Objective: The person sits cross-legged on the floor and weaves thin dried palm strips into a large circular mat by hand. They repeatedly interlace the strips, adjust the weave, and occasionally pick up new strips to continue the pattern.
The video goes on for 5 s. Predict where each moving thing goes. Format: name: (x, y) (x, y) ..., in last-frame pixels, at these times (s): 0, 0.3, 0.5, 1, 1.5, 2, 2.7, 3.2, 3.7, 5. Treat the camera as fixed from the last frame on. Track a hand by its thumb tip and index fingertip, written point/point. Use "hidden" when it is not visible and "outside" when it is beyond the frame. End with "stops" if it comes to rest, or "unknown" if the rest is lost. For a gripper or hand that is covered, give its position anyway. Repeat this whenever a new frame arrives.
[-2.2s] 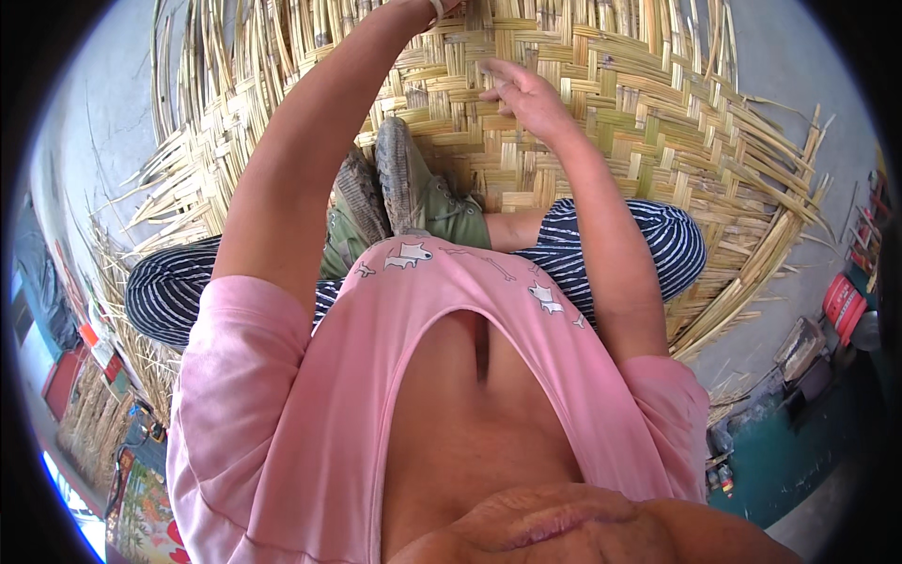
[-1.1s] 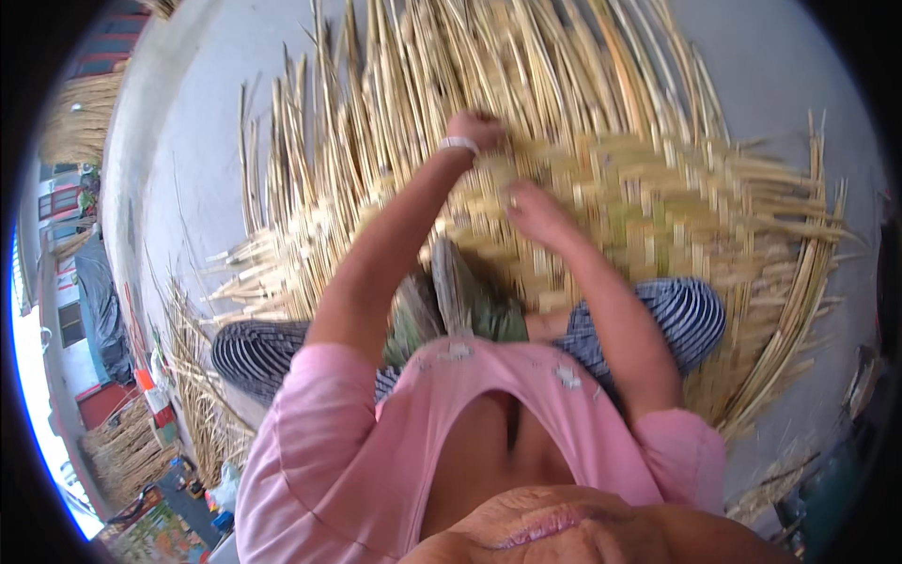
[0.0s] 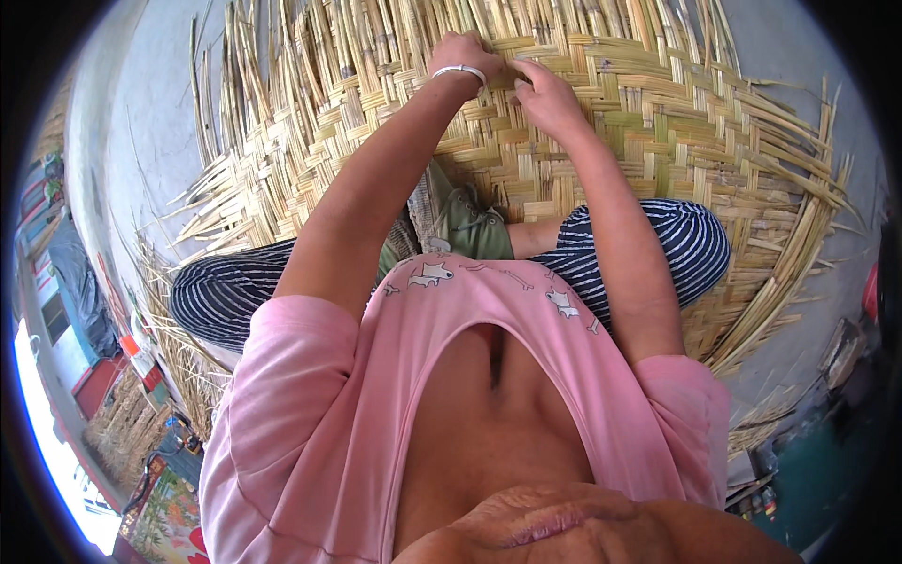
left hand: (499, 62)/(481, 52) (494, 59)/(479, 49) (488, 21)/(480, 15) outside (496, 7)/(485, 6) outside (413, 13)/(408, 15) (420, 35)/(413, 33) (420, 45)/(420, 40) (374, 54)/(368, 51)
right hand: (516, 83)/(513, 64) (514, 92)/(507, 69) (510, 101)/(499, 82) (494, 106)/(493, 85) (501, 105)/(496, 87) (502, 112)/(498, 85) (506, 112)/(501, 82) (506, 108)/(502, 79) (507, 104)/(503, 76) (510, 102)/(507, 74)

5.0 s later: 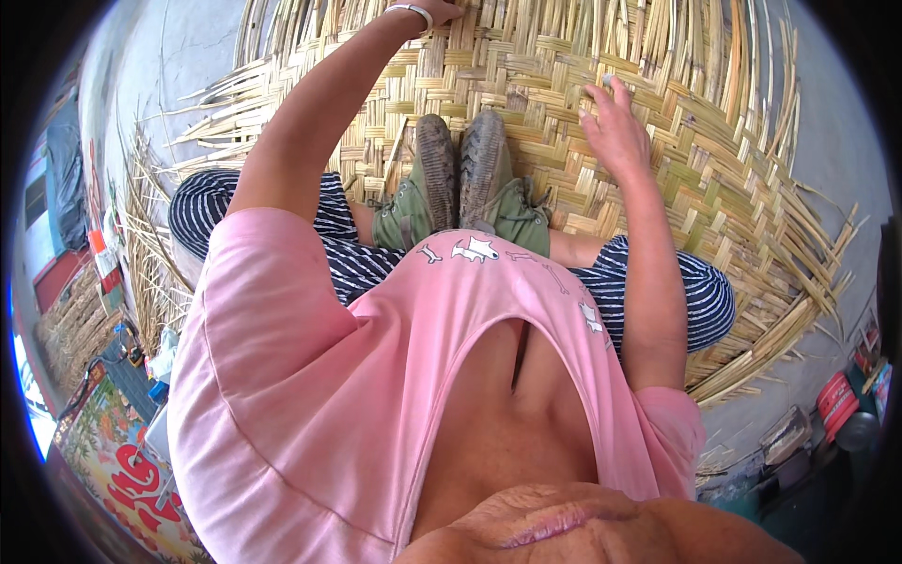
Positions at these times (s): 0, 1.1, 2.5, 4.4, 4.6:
long dried palm strip: hidden (212, 257) (315, 296) hidden hidden
left hand: (463, 11)/(457, 6) (445, 75)/(442, 58) (305, 281)/(299, 291) unknown
right hand: (587, 113)/(592, 86) (595, 112)/(601, 84) (582, 147)/(581, 127) (190, 244)/(196, 165) unknown

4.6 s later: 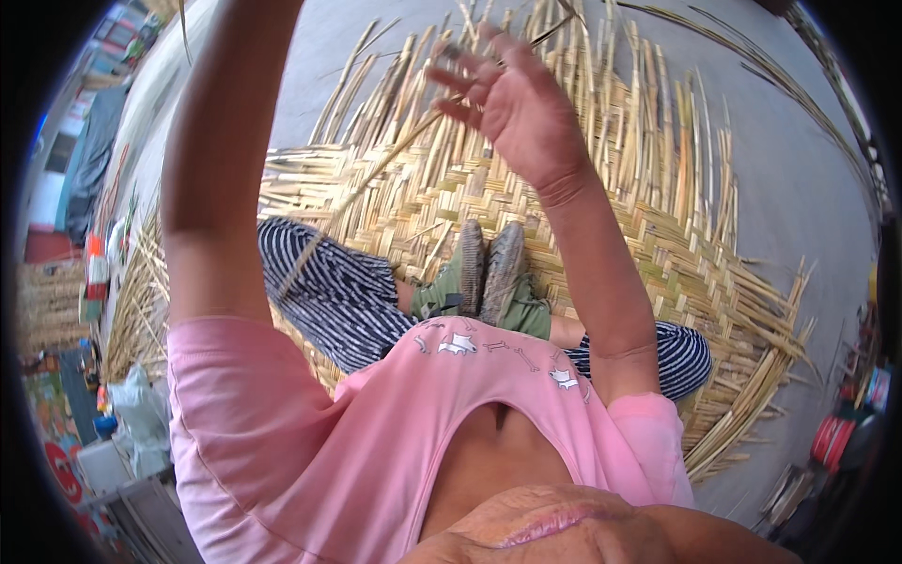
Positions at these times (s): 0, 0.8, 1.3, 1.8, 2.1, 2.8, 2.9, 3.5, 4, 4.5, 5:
long dried palm strip: hidden outside outside (615, 165) (554, 187) (601, 199) (602, 198) (634, 211) (637, 207) (630, 211) (620, 213)

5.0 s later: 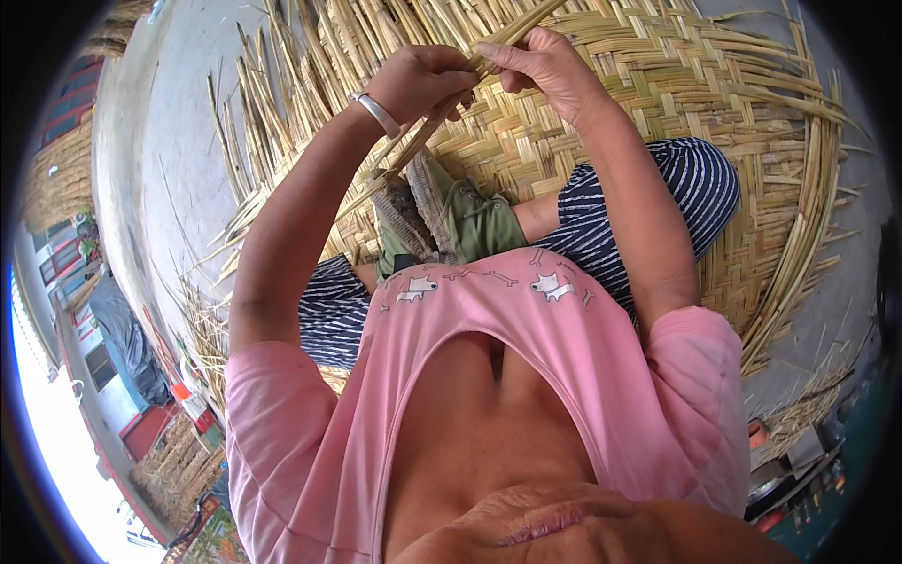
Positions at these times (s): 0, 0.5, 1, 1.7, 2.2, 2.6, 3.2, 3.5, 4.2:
long dried palm strip: (482, 59) (475, 70) (486, 57) (490, 45) (519, 40) (551, 15) (535, 13) (543, 23) (531, 61)
left hand: (473, 78)/(475, 78) (452, 121)/(448, 124) (377, 154)/(374, 164) (346, 163)/(351, 162) (471, 97)/(448, 49) (537, 30)/(541, 13) (532, 16)/(520, 22) (543, 23)/(528, 28) (525, 60)/(517, 62)
right hand: (482, 47)/(487, 56) (508, 23)/(514, 26) outside outside outside outside outside outside (688, 8)/(681, 2)

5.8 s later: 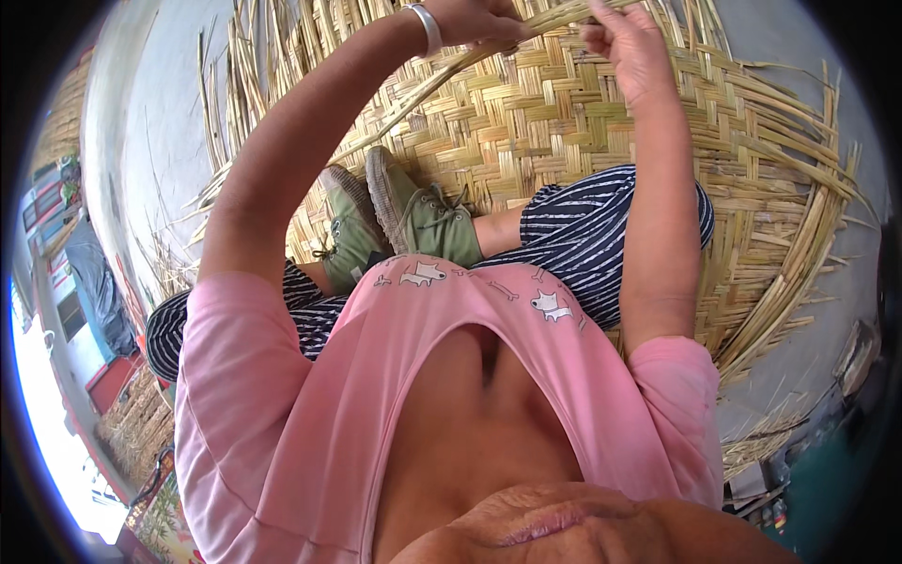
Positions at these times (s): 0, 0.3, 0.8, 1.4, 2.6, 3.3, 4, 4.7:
long dried palm strip: (524, 28) (507, 32) (520, 35) (571, 15) (551, 35) (545, 38) stops
left hand: (535, 30)/(516, 39) (493, 42)/(481, 44) outside (477, 4)/(545, 10) (524, 55)/(576, 58) (519, 57)/(575, 65) (527, 70)/(575, 71) (521, 69)/(570, 70)
right hand: (588, 4)/(585, 4) outside/(619, 1) outside (594, 6)/(591, 4) (589, 12)/(581, 15) stops

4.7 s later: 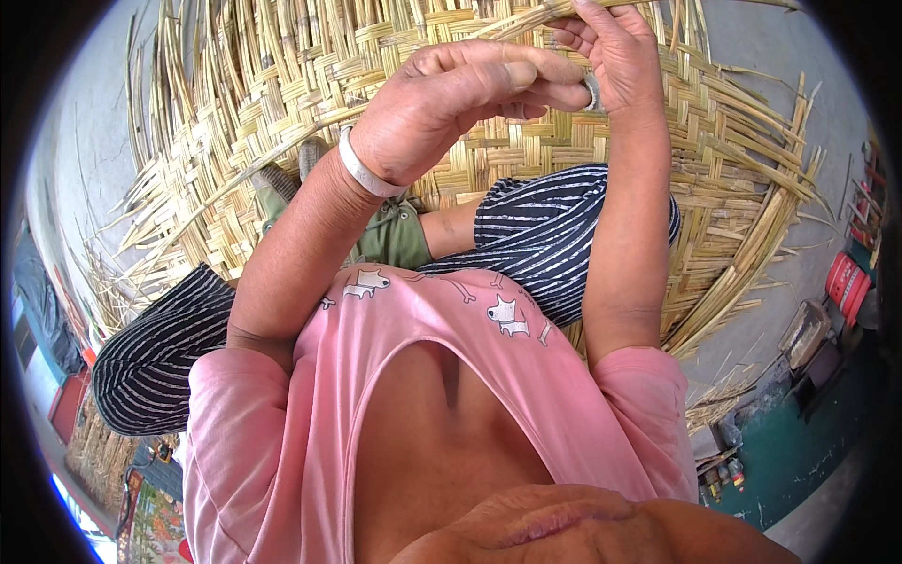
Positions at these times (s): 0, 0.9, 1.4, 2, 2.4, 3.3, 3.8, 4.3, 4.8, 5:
long dried palm strip: (521, 20) (519, 23) (521, 23) (522, 28) (529, 24) outside (629, 9) (656, 14) (646, 9) (647, 8)
left hand: (516, 64)/(569, 70) (532, 74)/(566, 71) (531, 74)/(562, 76) (395, 52)/(404, 46) (427, 65)/(433, 73) outside (448, 74)/(461, 51) (500, 13)/(500, 17) (498, 29)/(484, 29) (492, 31)/(482, 35)
right hand: outside outside outside outside outside outside (648, 8)/(632, 3) outside outside outside

